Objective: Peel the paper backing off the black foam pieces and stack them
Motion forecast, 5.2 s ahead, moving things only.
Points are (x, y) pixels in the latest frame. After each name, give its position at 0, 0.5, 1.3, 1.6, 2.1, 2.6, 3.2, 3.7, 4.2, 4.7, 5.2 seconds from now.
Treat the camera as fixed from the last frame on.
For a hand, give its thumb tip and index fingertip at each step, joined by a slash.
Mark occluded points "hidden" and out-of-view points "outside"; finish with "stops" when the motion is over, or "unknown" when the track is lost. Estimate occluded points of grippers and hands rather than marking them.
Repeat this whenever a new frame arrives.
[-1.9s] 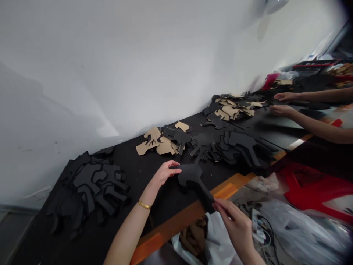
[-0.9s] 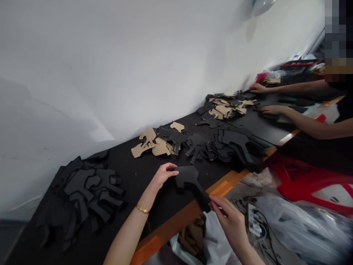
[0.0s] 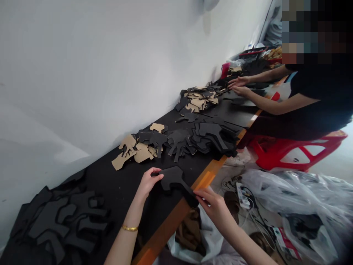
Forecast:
black foam piece: (174, 177) (174, 178) (174, 178) (165, 178) (171, 186) stops
black foam piece: hidden hidden hidden hidden hidden hidden hidden (180, 141) (180, 150) (173, 185) (178, 204)
left hand: (163, 175)/(161, 172) (163, 175)/(161, 172) (164, 176)/(162, 172) (163, 176)/(162, 172) (152, 175)/(160, 172) (146, 171)/(150, 164) (165, 173)/(160, 164) (175, 150)/(173, 145) (182, 175)/(178, 173) (175, 188)/(173, 185) (177, 204)/(176, 195)
right hand: (198, 196)/(192, 194) (198, 195)/(192, 196) (201, 194)/(191, 192) (170, 187)/(166, 176) (167, 188)/(163, 175) (167, 189)/(161, 177) (184, 190)/(177, 179) (203, 178)/(193, 173) (201, 151)/(197, 144) (180, 191)/(176, 190) (174, 200)/(177, 202)

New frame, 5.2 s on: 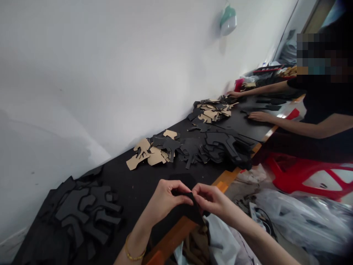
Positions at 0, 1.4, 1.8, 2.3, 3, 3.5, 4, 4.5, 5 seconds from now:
black foam piece: (195, 203) (154, 161) (178, 168) (152, 159) (170, 164) (183, 179) (183, 182) stops
tan paper backing: hidden (244, 216) (201, 240) hidden hidden hidden hidden hidden hidden
left hand: (195, 203)/(193, 195) (131, 162)/(131, 159) (162, 168)/(161, 161) (134, 163)/(134, 160) (154, 166)/(153, 159) (171, 177)/(170, 174) (172, 181)/(170, 177) stops
right hand: (192, 198)/(194, 203) (246, 208)/(251, 208) (206, 240)/(194, 232) (183, 207)/(167, 179) (201, 199)/(200, 188) (207, 203)/(201, 199) (204, 206)/(198, 202) stops

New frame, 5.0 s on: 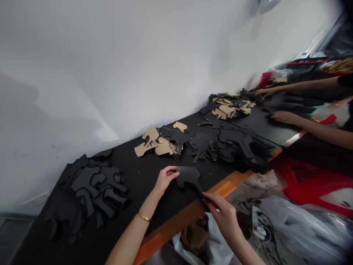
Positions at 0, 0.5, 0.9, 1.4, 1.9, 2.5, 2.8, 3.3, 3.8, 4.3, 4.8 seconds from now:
black foam piece: (190, 177) (188, 178) (189, 177) (189, 177) (189, 178) (189, 178) (190, 178) (179, 176) stops
left hand: (180, 173)/(178, 169) (180, 173)/(178, 169) (180, 173)/(178, 169) (180, 173)/(179, 169) (181, 173)/(179, 169) (180, 173)/(179, 169) (180, 173)/(179, 170) (177, 171)/(178, 168) (164, 168)/(162, 159) (166, 163)/(168, 161) (198, 156)/(196, 150)
right hand: (208, 201)/(203, 196) (208, 197)/(202, 193) (208, 197)/(201, 192) (207, 196)/(201, 192) (209, 196)/(201, 196) (219, 208)/(203, 202) (225, 217)/(213, 215) (182, 180)/(177, 170) (181, 181)/(176, 171) (178, 184)/(171, 177) (200, 193)/(192, 182)

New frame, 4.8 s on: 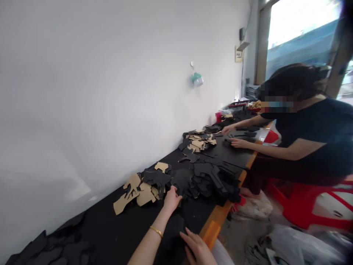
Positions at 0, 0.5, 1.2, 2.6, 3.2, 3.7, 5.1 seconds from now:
black foam piece: (181, 181) (152, 173) (172, 241) outside outside outside (168, 216)
left hand: (181, 197)/(179, 191) (156, 188)/(155, 192) (169, 256)/(165, 229) outside outside outside (153, 213)/(150, 210)
right hand: (189, 248)/(179, 234) (212, 184)/(208, 177) (177, 249)/(175, 248) outside outside outside outside

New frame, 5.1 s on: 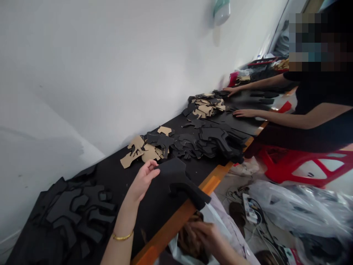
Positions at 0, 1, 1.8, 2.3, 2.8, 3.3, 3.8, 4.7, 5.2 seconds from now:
black foam piece: (175, 172) (171, 182) (174, 181) (178, 180) (178, 179) (178, 180) (176, 181) (178, 179) (179, 179)
left hand: (161, 169)/(157, 167) (168, 179)/(166, 175) stops
right hand: (194, 228)/(188, 226) (200, 201)/(196, 197) (201, 199)/(197, 195) (201, 199)/(195, 196) (201, 196)/(194, 194) (200, 194)/(195, 194) (197, 195)/(193, 194) (199, 196)/(192, 198) (198, 198)/(196, 204)

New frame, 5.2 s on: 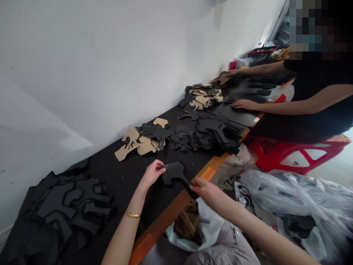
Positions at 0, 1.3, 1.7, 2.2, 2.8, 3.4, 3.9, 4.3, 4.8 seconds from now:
black foam piece: (175, 172) (170, 175) (167, 175) stops
small heap of black foam pieces: (182, 138) (182, 138) (182, 138) (182, 138) (182, 138) (182, 138) (182, 138) (183, 139) (174, 149)
left hand: (166, 169)/(163, 167) (163, 169)/(165, 167) (163, 168)/(164, 166) (164, 168)/(162, 152) (155, 158)/(155, 157) (159, 168)/(162, 165) (174, 139)/(177, 138) (191, 132)/(190, 130) (179, 138)/(176, 133)
right hand: (194, 189)/(192, 194) (165, 189)/(164, 168) unknown

